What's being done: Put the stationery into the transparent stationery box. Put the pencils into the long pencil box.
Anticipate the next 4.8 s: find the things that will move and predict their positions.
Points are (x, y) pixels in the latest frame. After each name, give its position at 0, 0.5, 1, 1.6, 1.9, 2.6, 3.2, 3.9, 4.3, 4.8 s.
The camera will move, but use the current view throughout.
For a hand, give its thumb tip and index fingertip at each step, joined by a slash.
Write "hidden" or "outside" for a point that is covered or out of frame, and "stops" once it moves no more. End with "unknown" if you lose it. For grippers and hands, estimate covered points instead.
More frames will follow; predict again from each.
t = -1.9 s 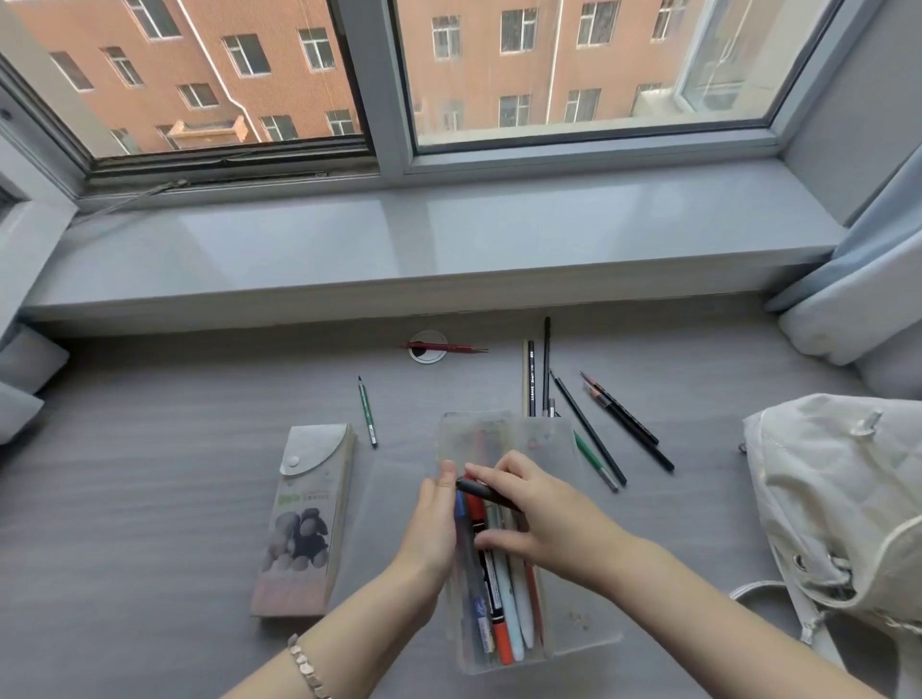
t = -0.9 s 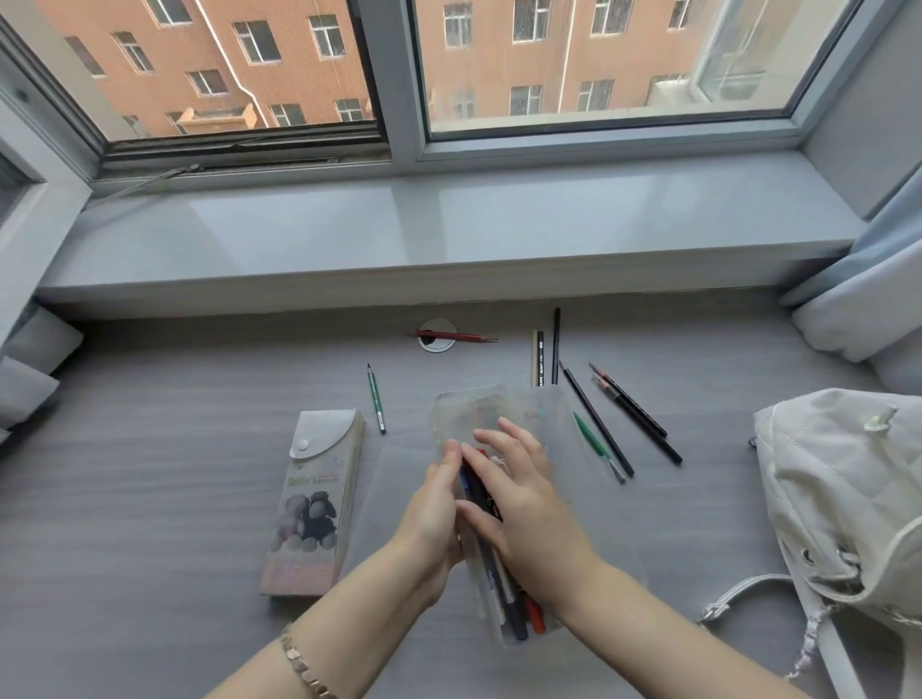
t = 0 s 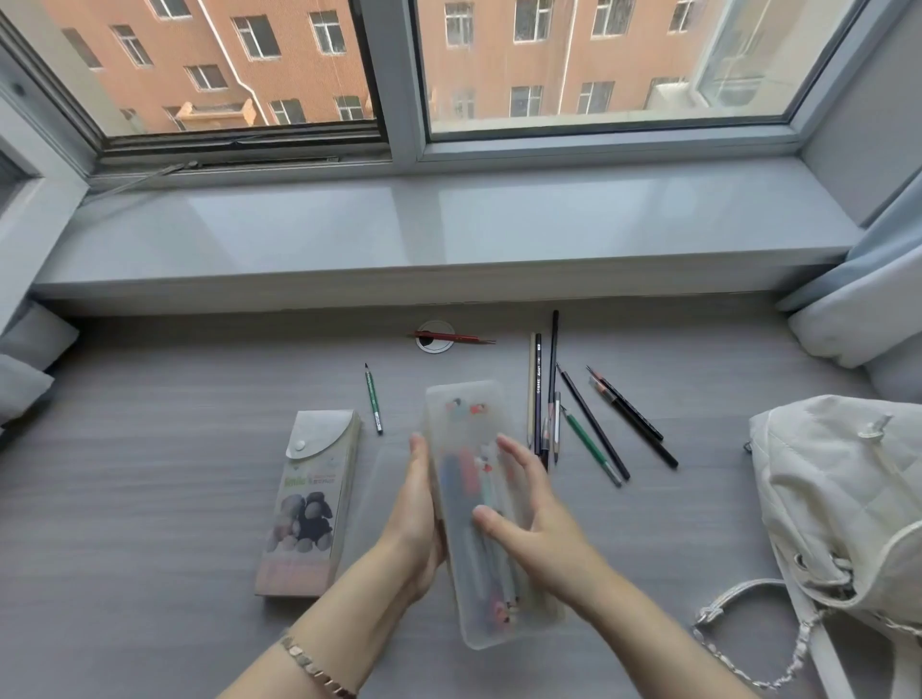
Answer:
transparent stationery box with stickers: (487, 512) (483, 516) (335, 449) (247, 511) stops
long frosted pencil box: (377, 504) (377, 504) (377, 504) (377, 504) (373, 526) (489, 545) (460, 480) (443, 492) (445, 493) (470, 503)
green pencil with white end: (589, 445) (589, 445) (589, 445) (589, 445) (589, 445) (589, 445) (572, 420) hidden hidden hidden
short silver pencil: (556, 428) (556, 428) (556, 428) (556, 428) (556, 428) (556, 428) (556, 428) (542, 421) (548, 438) (503, 424)
black pencil: (546, 444) (546, 444) (546, 444) (546, 444) (546, 444) (546, 444) (546, 444) (546, 444) (546, 444) (507, 497)
left hand: (421, 432)/(494, 452) (471, 463)/(459, 452) (366, 472)/(265, 416) (326, 486)/(287, 443) (428, 533)/(383, 468) (525, 541)/(487, 457) (442, 469)/(432, 432) (435, 482)/(423, 447) (442, 482)/(417, 445) (469, 493)/(430, 449)
right hand: (471, 511)/(485, 438) (482, 497)/(483, 470) (446, 465)/(432, 463) (470, 495)/(454, 492) (494, 509)/(478, 502) (506, 430)/(484, 434) (581, 429)/(574, 412) (579, 440)/(564, 442) (542, 439)/(555, 445) (500, 441)/(501, 461)

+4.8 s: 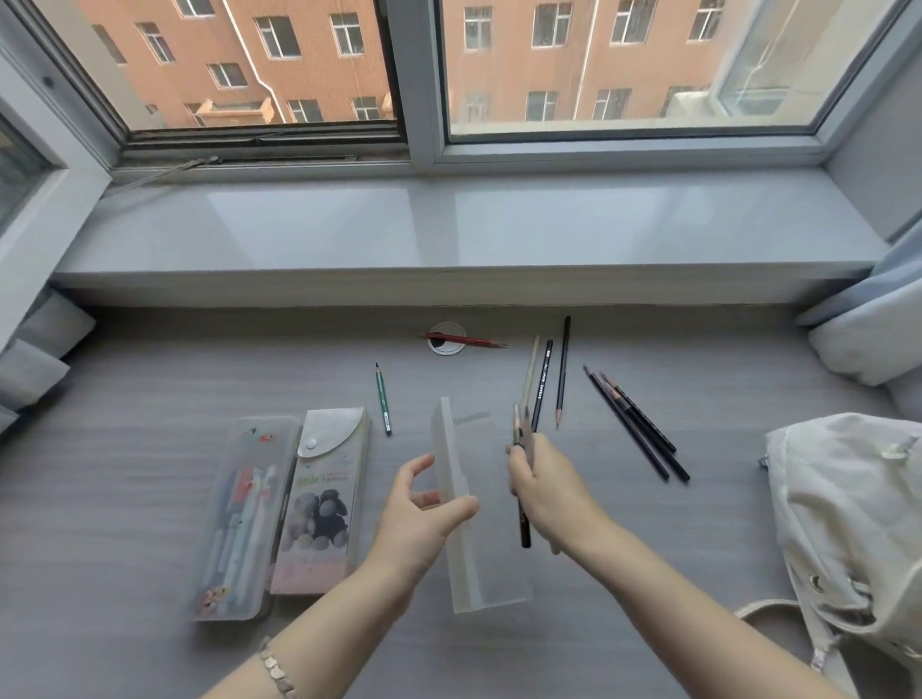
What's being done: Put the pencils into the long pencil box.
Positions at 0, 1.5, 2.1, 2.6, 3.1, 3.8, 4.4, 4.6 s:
long frosted pencil box: (483, 509) (498, 487) (487, 482) (339, 395) (327, 357) (432, 387) (456, 402) (455, 397)
green pencil with silver end: (383, 399) (383, 399) (383, 399) hidden hidden (467, 388) hidden hidden
red pencil: (462, 340) (462, 340) (462, 340) (462, 340) (472, 342) (451, 377) (488, 370) (484, 368)
green pencil with white end: hidden hidden hidden (378, 404) (368, 369) hidden hidden hidden
short silver pencil: (517, 429) (501, 436) (492, 460) (336, 409) (323, 364) (421, 391) hidden hidden
bunch of dark pencils: (638, 425) (525, 461) (510, 458) (349, 402) (335, 361) (446, 402) (464, 402) (462, 402)
left hand: (478, 497)/(440, 451) (509, 483)/(470, 439) (487, 485)/(459, 431) (324, 380)/(314, 352) (321, 353)/(313, 328) (420, 387)/(414, 356) (446, 402)/(444, 369) (445, 395)/(438, 363)
right hand: (511, 447)/(512, 466) (510, 446)/(499, 424) (482, 488)/(500, 426) (423, 371)/(418, 364) (434, 356)/(431, 354) (446, 390)/(446, 365) (466, 396)/(455, 367) (463, 421)/(456, 395)

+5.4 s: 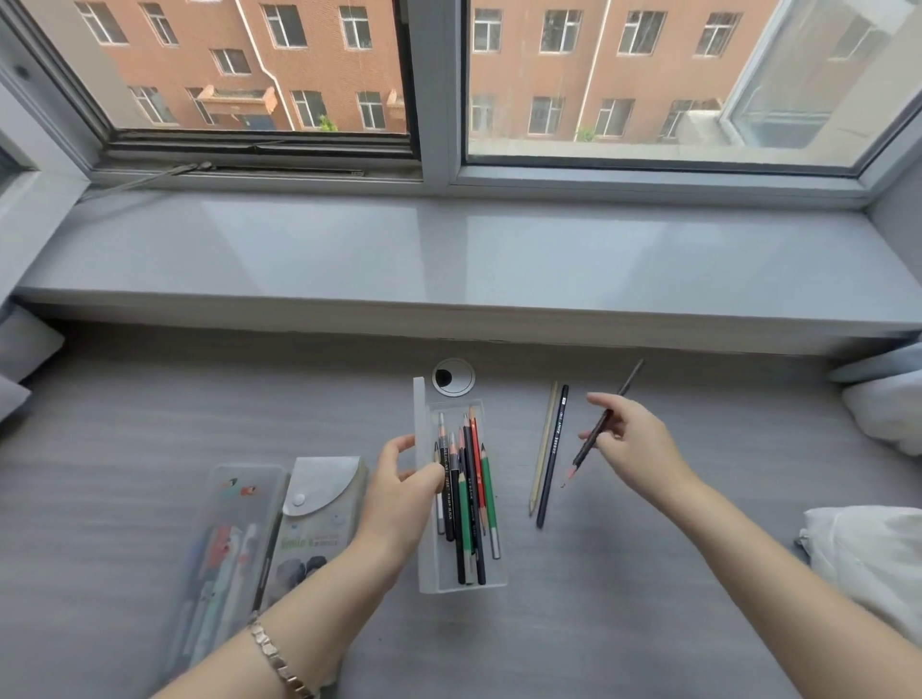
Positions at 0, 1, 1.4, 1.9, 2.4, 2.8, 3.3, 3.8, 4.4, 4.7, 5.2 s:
long frosted pencil box: (461, 494) (454, 497) (437, 537) (496, 574) (510, 556) (517, 551) (506, 550) (540, 534) (499, 529) (503, 543) (530, 580)
green pencil with silver end: (464, 519) (458, 523) (442, 567) hidden hidden hidden hidden hidden hidden hidden hidden
red pencil: (477, 464) (472, 465) (455, 498) (490, 486) (528, 473) (526, 477) (523, 481) (556, 463) (526, 471) (510, 475) hidden
green pencil with white end: (488, 500) (484, 501) (468, 541) hidden hidden hidden hidden hidden hidden (537, 528) (562, 592)
short silver pencil: (438, 497) (432, 497) (415, 540) hidden hidden hidden hidden hidden hidden hidden hidden
bunch of dark pencils: (461, 497) (456, 501) (438, 540) (504, 588) (515, 536) (524, 535) (518, 538) (550, 515) (515, 530) (517, 549) (534, 585)
long black pencil: (602, 421) (593, 476) (626, 519) (519, 552) hidden hidden hidden hidden hidden hidden hidden
navy pencil with white lettering: (553, 455) (578, 498) (600, 512) (534, 523) (519, 501) (540, 504) (537, 503) (571, 501) (526, 506) (515, 516) (543, 562)
natural wood pencil: (543, 448) (564, 510) (545, 516) (512, 525) (491, 505) (509, 545) (501, 547) (495, 542) (487, 536) (484, 550) (501, 578)
left hand: (436, 471)/(428, 433) (432, 469)/(424, 434) (420, 506)/(408, 468) (473, 557)/(469, 499) (498, 566)/(475, 483) (504, 557)/(478, 481) (493, 561)/(465, 475) (571, 624)/(518, 492) (504, 547)/(453, 469) (498, 572)/(456, 479) (507, 582)/(477, 489)
right hand: (601, 431)/(584, 402) (589, 476)/(575, 473) (603, 516)/(604, 511) (507, 513)/(495, 509) (500, 551)/(527, 490) (535, 537)/(541, 479) (543, 540)/(545, 486) (561, 552)/(527, 534) (546, 539)/(545, 521) (527, 562)/(537, 536) (535, 501)/(522, 454)

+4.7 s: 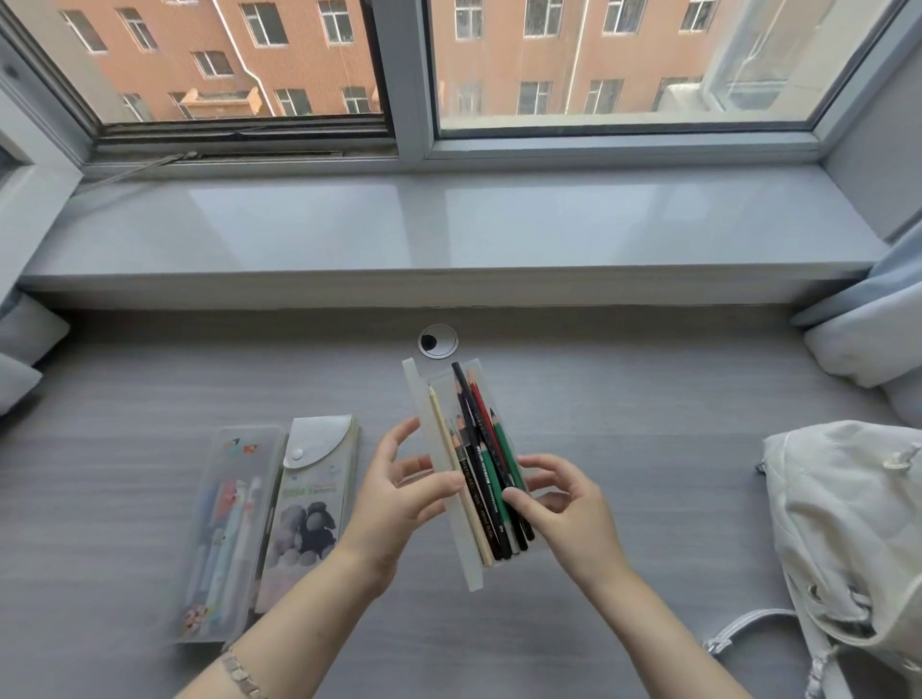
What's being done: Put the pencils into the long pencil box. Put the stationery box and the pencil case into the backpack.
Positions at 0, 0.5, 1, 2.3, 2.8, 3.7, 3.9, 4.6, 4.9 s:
long frosted pencil box: (475, 466) (496, 489) (500, 502) (418, 530) (385, 517) stops
white quilted backpack: (850, 536) (850, 536) (850, 536) (850, 536) (850, 536) (838, 519) (704, 500) (539, 497) (535, 493)
green pencil with white end: (507, 454) (527, 500) (528, 508) hidden hidden hidden hidden hidden hidden
bunch of dark pencils: (490, 473) (502, 496) (503, 508) hidden hidden hidden hidden hidden hidden
navy pencil with white lettering: (487, 444) (509, 476) (514, 494) hidden hidden hidden hidden hidden hidden
natural wood pencil: (461, 476) (474, 494) (476, 506) hidden hidden hidden hidden hidden hidden
left hand: (470, 485)/(432, 414) (477, 494)/(451, 421) (477, 502)/(461, 430) (446, 529)/(407, 458) (492, 502)/(471, 481) (848, 579)/(840, 556) (744, 512)/(707, 524) (497, 521)/(483, 546) (507, 518)/(488, 558)
right hand: (503, 488)/(510, 464) (508, 436)/(496, 397) (520, 424)/(503, 419) (447, 525)/(446, 540) (568, 525)/(556, 518) (860, 513)/outside (705, 456)/(794, 487) (548, 536)/(562, 538) (572, 531)/(552, 522)

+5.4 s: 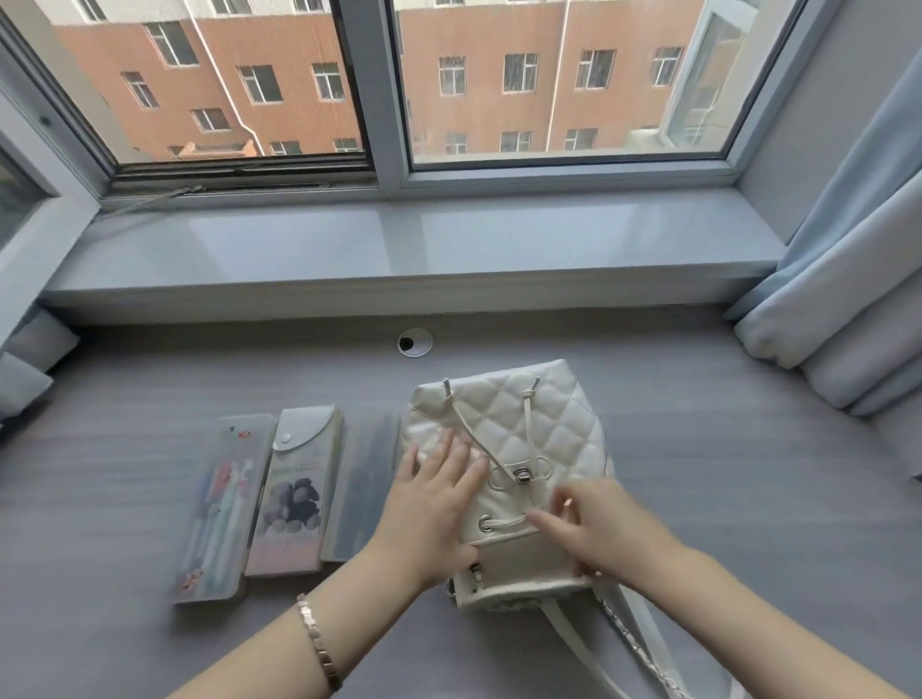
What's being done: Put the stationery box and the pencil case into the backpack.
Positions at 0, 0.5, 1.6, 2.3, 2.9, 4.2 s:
transparent stationery box with stickers: (225, 506) (225, 506) (225, 506) (225, 506) (236, 406) (446, 426)
white quilted backpack: (509, 478) (513, 476) (522, 460) (498, 457) (499, 461) (504, 482)
left hand: (476, 533)/(484, 447) (477, 506)/(501, 435) (490, 376)/(472, 403) (379, 371)/(384, 379) (280, 403)/(216, 360) (379, 455)/(422, 385)
right hand: (520, 515)/(555, 527) (508, 430)/(538, 433) (517, 491)/(509, 475) (450, 366)/(448, 354) (426, 381)/(436, 391) (475, 443)/(476, 413)

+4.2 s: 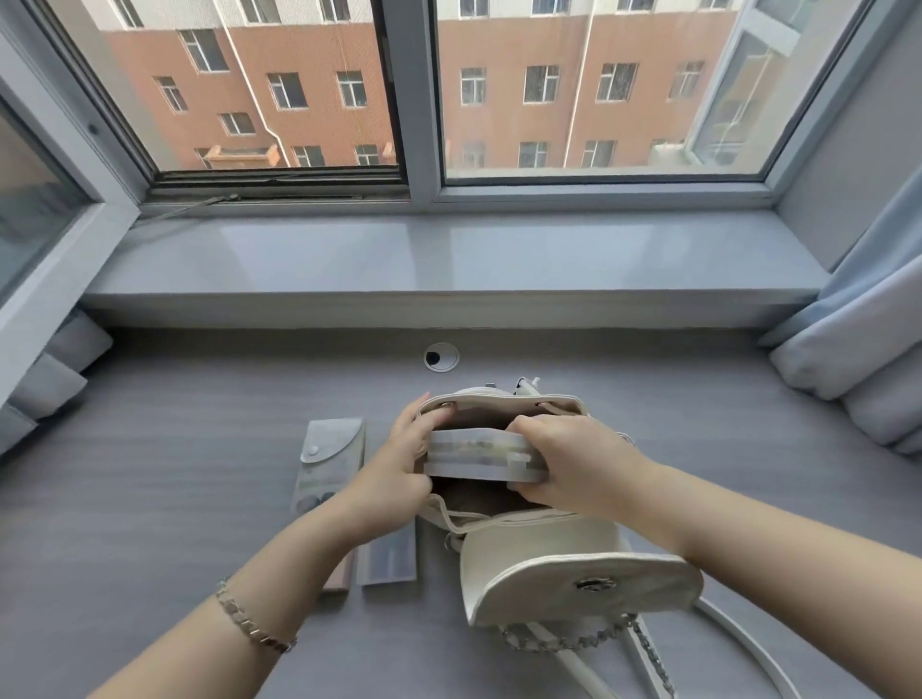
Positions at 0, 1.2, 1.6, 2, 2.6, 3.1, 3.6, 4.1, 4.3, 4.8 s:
transparent stationery box with stickers: (486, 454) (484, 496) (498, 484) stops
long frosted pencil box: (389, 536) (389, 536) (393, 497) (387, 438) (533, 418) (501, 462) (574, 449) (494, 445) stops
printed pencil case with snap flap: (326, 493) (326, 493) (326, 493) (326, 493) (326, 493) (326, 493) (326, 493) (326, 493) (326, 501) (468, 417)
white quilted backpack: (533, 507) (546, 522) (542, 530) (539, 510) (548, 507) (555, 514) (551, 515) (540, 510) (541, 513) (557, 514)
left hand: (411, 477)/(456, 406) (438, 505)/(492, 448) (400, 520)/(384, 480) (420, 423)/(391, 377) (439, 450)/(450, 428) (432, 469)/(482, 410) (437, 484)/(481, 415) (398, 418)/(414, 414) (367, 507)/(295, 466) (445, 488)/(480, 384)
right hand: (510, 469)/(510, 437) (504, 499)/(466, 459) (487, 459)/(465, 453) (475, 388)/(469, 414) (520, 369)/(512, 382) (528, 456)/(520, 429) (475, 462)/(470, 438) (524, 429)/(513, 428) (539, 426)/(517, 432) (563, 409)/(541, 423)

